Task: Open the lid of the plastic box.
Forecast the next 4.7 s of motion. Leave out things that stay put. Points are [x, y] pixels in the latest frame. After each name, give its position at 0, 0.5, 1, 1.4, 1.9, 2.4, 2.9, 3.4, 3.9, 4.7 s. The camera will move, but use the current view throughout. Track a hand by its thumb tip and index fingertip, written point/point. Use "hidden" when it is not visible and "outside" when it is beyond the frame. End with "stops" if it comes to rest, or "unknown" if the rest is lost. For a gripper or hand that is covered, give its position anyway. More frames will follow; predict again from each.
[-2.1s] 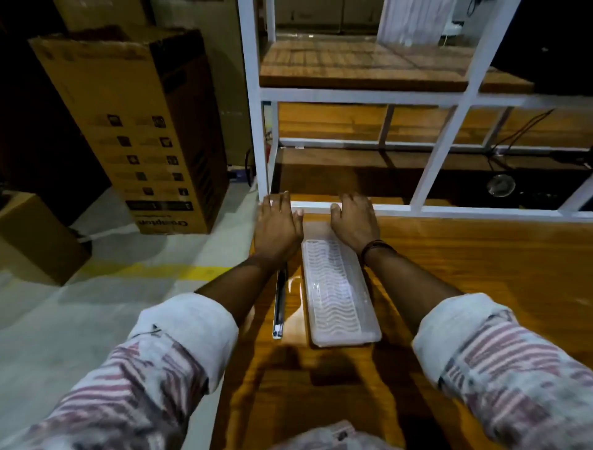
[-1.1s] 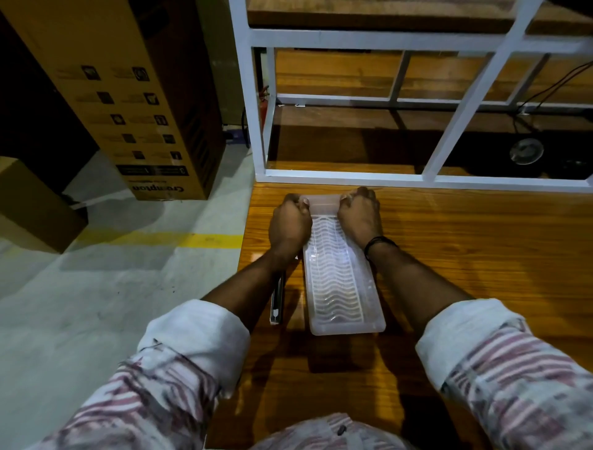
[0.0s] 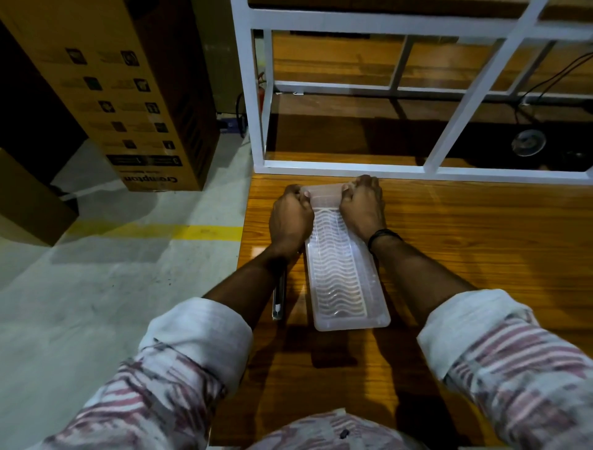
clear plastic lid: [343, 254] [342, 255] [339, 256] [340, 257] [338, 256] [340, 257] [345, 255] [348, 257] [376, 254] [420, 254]
left hand: [303, 190]/[301, 189] [298, 195]/[298, 197] [301, 250]/[302, 235] [306, 257]/[305, 232] [306, 263]/[308, 231] [310, 267]/[306, 233] [292, 289]/[302, 268] [298, 301]/[307, 276] [314, 279]/[321, 266] [308, 276]/[312, 269]
right hand: [346, 187]/[355, 182] [351, 191]/[357, 191] [366, 232]/[363, 232] [364, 236]/[362, 232] [361, 239]/[367, 228] [335, 255]/[355, 235] [316, 327]/[330, 279] [315, 337]/[337, 301] [338, 306]/[338, 228] [440, 282]/[441, 250]

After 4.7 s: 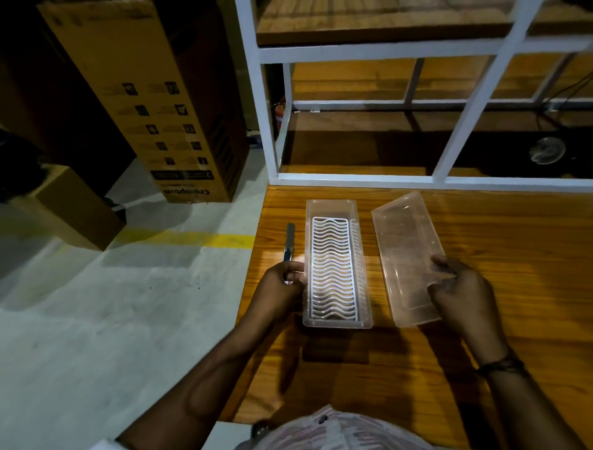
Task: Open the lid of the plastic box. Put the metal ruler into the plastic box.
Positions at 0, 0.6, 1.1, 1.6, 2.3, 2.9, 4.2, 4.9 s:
metal ruler-like utility knife: [287, 261] [287, 261] [287, 261] [286, 263] [287, 260] [317, 233] [332, 235] [329, 236]
left hand: [306, 275]/[310, 269] [306, 273]/[311, 268] [286, 269]/[274, 266] [290, 273]/[274, 271] [292, 262]/[284, 272] [323, 245]/[316, 251] [337, 296]/[328, 226] [337, 289]/[326, 225]
right hand: [433, 286]/[436, 256] [417, 307]/[424, 284] [418, 304]/[427, 281] [417, 296]/[422, 271] [403, 284]/[406, 261] [330, 209]/[320, 223] [334, 220]/[329, 214] [330, 234]/[326, 214]

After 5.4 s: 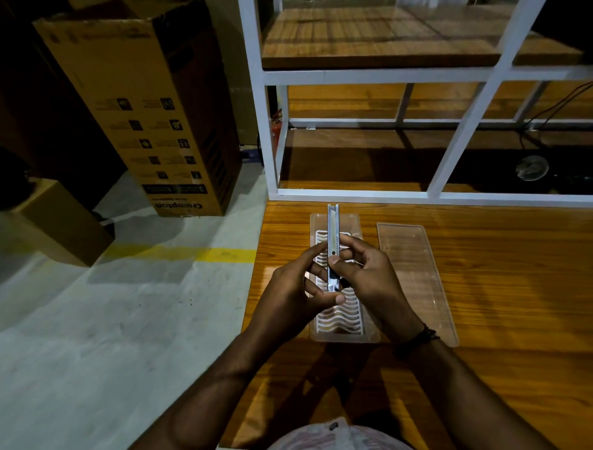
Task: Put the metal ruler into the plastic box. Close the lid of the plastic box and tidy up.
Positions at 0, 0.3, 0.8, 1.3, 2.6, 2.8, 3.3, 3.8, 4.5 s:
clear plastic lid: [415, 280] [415, 280] [415, 280] [415, 280] [415, 280] [415, 280] [413, 279] [391, 250] [336, 271]
metal ruler-like utility knife: [334, 249] [335, 251] [335, 261] [336, 260] [334, 276] stops
left hand: [344, 299]/[330, 237] [345, 301]/[332, 241] [339, 306]/[332, 254] [341, 308]/[335, 257] [323, 309]/[315, 262] [321, 309]/[314, 262] [321, 309]/[314, 263] [324, 308]/[314, 263] [301, 296]/[313, 268]
right hand: [333, 257]/[331, 232] [333, 261]/[333, 236] [332, 270]/[330, 243] [335, 277]/[335, 249] [330, 288]/[332, 265] [363, 263]/[367, 250] [387, 307]/[447, 278] [396, 263]/[387, 250] [304, 293]/[335, 256]

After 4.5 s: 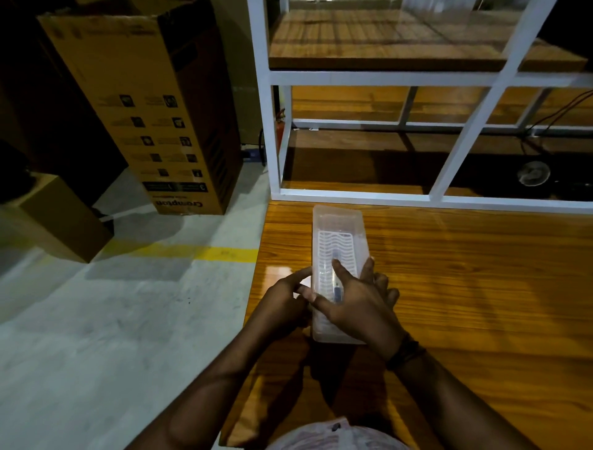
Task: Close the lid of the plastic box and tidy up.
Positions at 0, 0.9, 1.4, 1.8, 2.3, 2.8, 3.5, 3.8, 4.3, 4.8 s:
left hand: [304, 296]/[316, 268] [319, 320]/[311, 323] [315, 311]/[309, 305] [314, 321]/[312, 320] [310, 334]/[313, 326] [311, 304]/[313, 302] [317, 291]/[310, 245] [317, 294]/[312, 247] [321, 292]/[321, 228] [318, 291]/[323, 220]
right hand: [307, 292]/[338, 257] [369, 313]/[376, 329] [369, 320]/[370, 314] [372, 324]/[369, 315] [372, 336]/[370, 323] [374, 304]/[374, 299] [369, 292]/[365, 256] [363, 291]/[365, 253] [357, 274]/[360, 237] [353, 262]/[360, 250]

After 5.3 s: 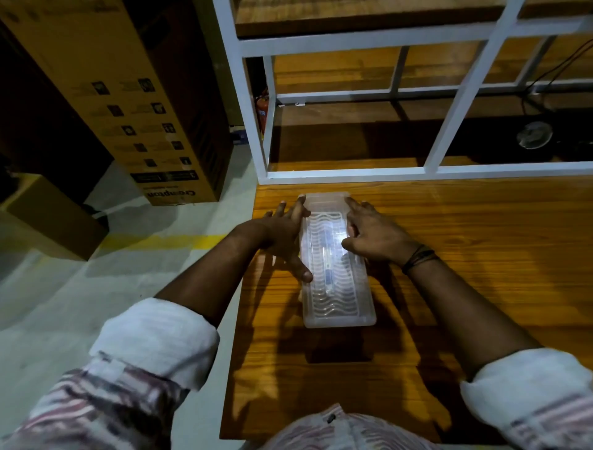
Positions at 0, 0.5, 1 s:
left hand: [309, 276]/[306, 199] [309, 280]/[305, 231] [311, 280]/[307, 235]
right hand: [342, 245]/[351, 235] [346, 270]/[352, 234] [344, 277]/[352, 234]

